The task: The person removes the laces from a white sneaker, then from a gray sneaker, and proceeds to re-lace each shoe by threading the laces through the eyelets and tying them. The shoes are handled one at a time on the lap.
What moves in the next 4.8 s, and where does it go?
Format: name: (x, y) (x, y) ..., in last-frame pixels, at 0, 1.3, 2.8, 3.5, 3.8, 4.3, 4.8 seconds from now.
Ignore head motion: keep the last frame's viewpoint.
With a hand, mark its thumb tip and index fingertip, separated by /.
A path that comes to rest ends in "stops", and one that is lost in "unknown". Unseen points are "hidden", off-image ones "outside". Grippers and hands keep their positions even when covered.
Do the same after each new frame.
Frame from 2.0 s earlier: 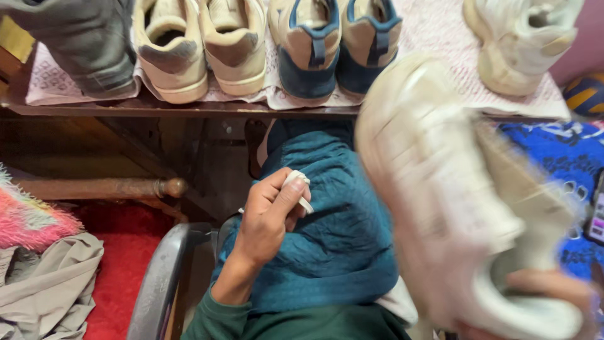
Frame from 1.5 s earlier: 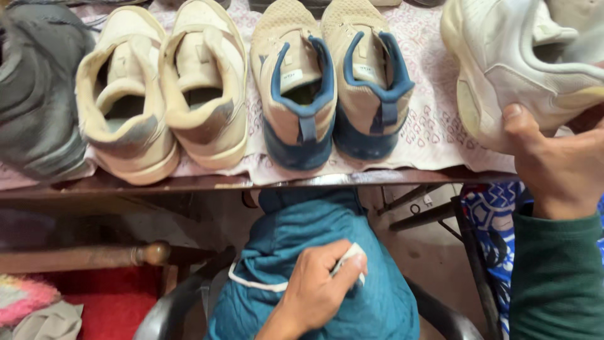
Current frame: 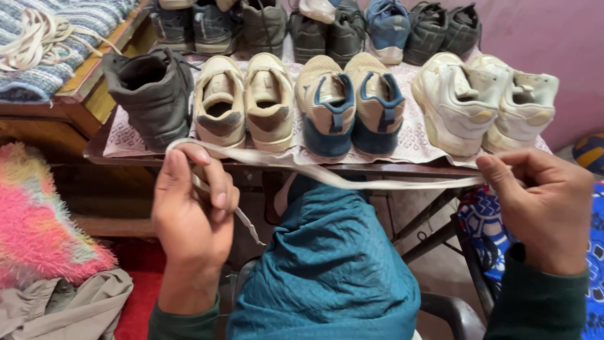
white shoelace: (321, 174) (343, 209) (351, 231) (347, 220) (334, 198) (366, 199) (388, 230)
left hand: (173, 157)/(207, 166) (234, 205)/(248, 213) (359, 258)/(359, 196) (315, 212)/(311, 226) (293, 191)/(294, 222) (330, 226)/(327, 247) (366, 267)/(351, 284)
right hand: (482, 157)/(488, 161) (488, 182)/(474, 211) (366, 237)/(357, 231) (388, 215)/(379, 201) (394, 201)/(394, 206) (426, 189)/(407, 196) (433, 236)/(423, 214)

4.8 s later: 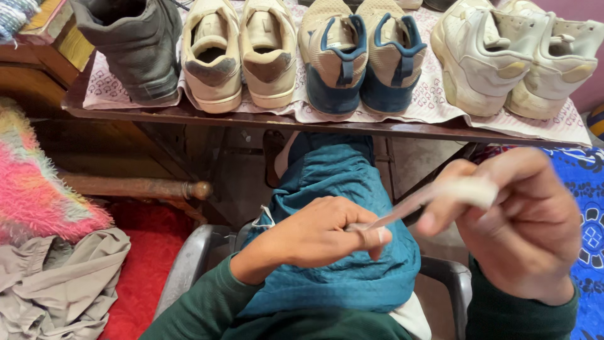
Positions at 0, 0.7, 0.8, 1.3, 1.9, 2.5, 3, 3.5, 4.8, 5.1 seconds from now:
white shoelace: (415, 200) (365, 212) (366, 209) (352, 196) (368, 200) (368, 199) (365, 176) (394, 188) (368, 148) (356, 141)
left hand: (384, 240)/(366, 257) (367, 211)/(376, 235) (364, 209)/(380, 228) (341, 233)/(350, 154) (358, 195)/(365, 219) (366, 193)/(373, 213) (351, 177)/(358, 186) (331, 173)/(310, 208) (290, 157)/(272, 192) (263, 133)/(252, 174)
right hand: (476, 208)/(468, 182) (396, 193)/(392, 186) (401, 190)/(398, 182) (406, 189)/(394, 171) (386, 196)/(387, 184) (387, 204)/(384, 196) (364, 192)/(357, 172) (527, 123)/(511, 125) (449, 142)/(447, 139) (448, 139)/(453, 131)

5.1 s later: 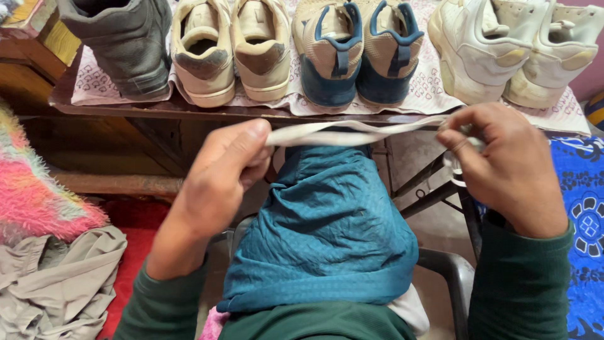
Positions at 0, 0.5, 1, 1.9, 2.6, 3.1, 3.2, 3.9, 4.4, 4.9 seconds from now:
white shoelace: (354, 133) (353, 176) (344, 181) (352, 179) (353, 172) (353, 178) (353, 178) (352, 178) (359, 177) (332, 193)
left hand: (258, 124)/(248, 167) (342, 197)/(349, 176) (351, 202)/(357, 140) (347, 186)/(342, 178) (348, 189)/(352, 180) (346, 196)/(349, 179) (346, 197)/(348, 182) (353, 191)/(370, 158) (362, 189)/(378, 162) (307, 146)/(324, 155)
right hand: (448, 131)/(453, 123) (372, 185)/(373, 170) (360, 190)/(357, 174) (358, 181)/(358, 166) (361, 186)/(368, 147) (364, 185)/(380, 137) (363, 186)/(382, 136) (365, 189)/(397, 141) (370, 179)/(403, 136) (332, 233)/(327, 226)

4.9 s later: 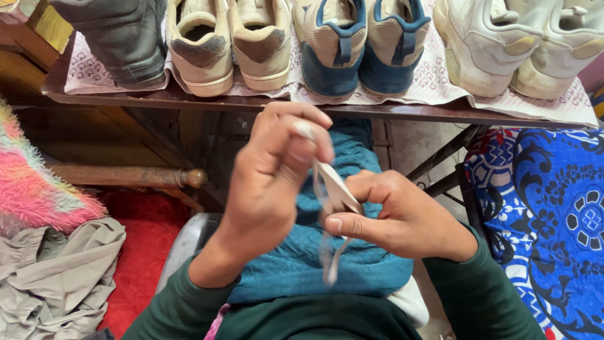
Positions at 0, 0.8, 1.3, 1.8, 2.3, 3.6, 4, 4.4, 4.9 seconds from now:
white shoelace: (332, 189) (292, 175) (276, 170) (291, 171) (347, 191) (377, 155) (333, 150) (246, 50) outside
left hand: (306, 140)/(323, 150) (260, 145)/(294, 157) (101, 87)/(152, 105) (208, 84)/(232, 101) (347, 177)/(357, 122) (340, 156)/(334, 190) (317, 142)/(339, 165) (218, 63)/(228, 90) outside
right hand: (332, 230)/(327, 222) (314, 221)/(320, 232) (362, 177)/(361, 208) (374, 175)/(365, 167) (350, 203)/(363, 144) (421, 151)/(419, 138) (348, 185)/(347, 177) (346, 192)/(338, 186) (380, 205)/(366, 198)

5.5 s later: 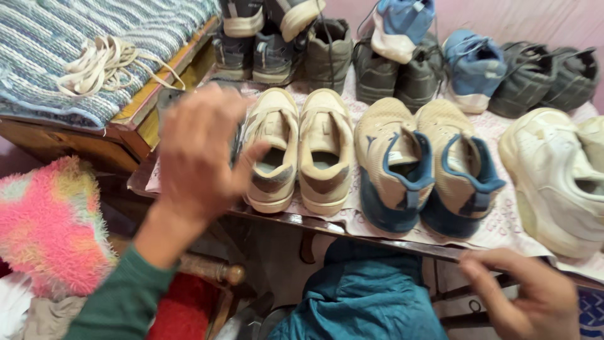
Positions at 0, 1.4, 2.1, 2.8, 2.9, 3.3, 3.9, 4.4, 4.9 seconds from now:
gray sneaker with red accents: (296, 14) (296, 14) (307, 8) outside (438, 48) (442, 337) outside (404, 328) outside
left hand: (265, 142)/(245, 102) (186, 185)/(161, 163) (304, 21)/outside (382, 56)/(376, 13) (409, 162)/(406, 126) outside outside outside/(392, 326) outside
right hand: (463, 269)/(467, 254) (498, 255)/(557, 207) (429, 213)/(457, 174) (435, 238)/(465, 182) (466, 259)/(501, 195) outside/(481, 297) (443, 336)/(451, 307) outside/(444, 333) outside

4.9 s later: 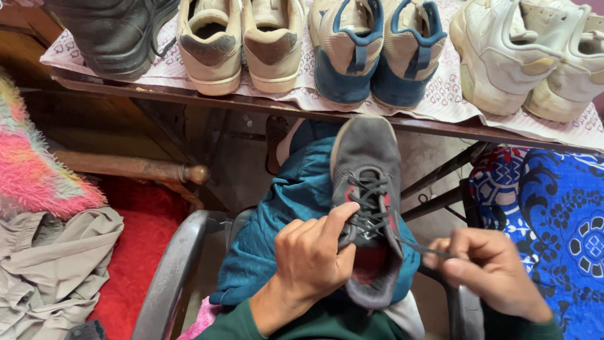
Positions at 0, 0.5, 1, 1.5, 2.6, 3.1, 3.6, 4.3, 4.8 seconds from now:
gray sneaker with red accents: (368, 210) (360, 205) (355, 200) stops
left hand: (346, 238)/(352, 202) (352, 233)/(347, 195) (351, 237)/(356, 206) (350, 233)/(355, 204) (346, 234)/(351, 205) (358, 240)/(360, 222) (312, 192)/(313, 180) (327, 208)/(320, 208) (362, 234)/(360, 218)
right hand: (446, 262)/(466, 271) (439, 217)/(455, 204) (362, 223)/(360, 219) (412, 189)/(409, 182) (462, 176)/(474, 165) (364, 242)/(371, 214) (384, 232)/(390, 202) (377, 234)/(374, 207) (366, 241)/(368, 209)

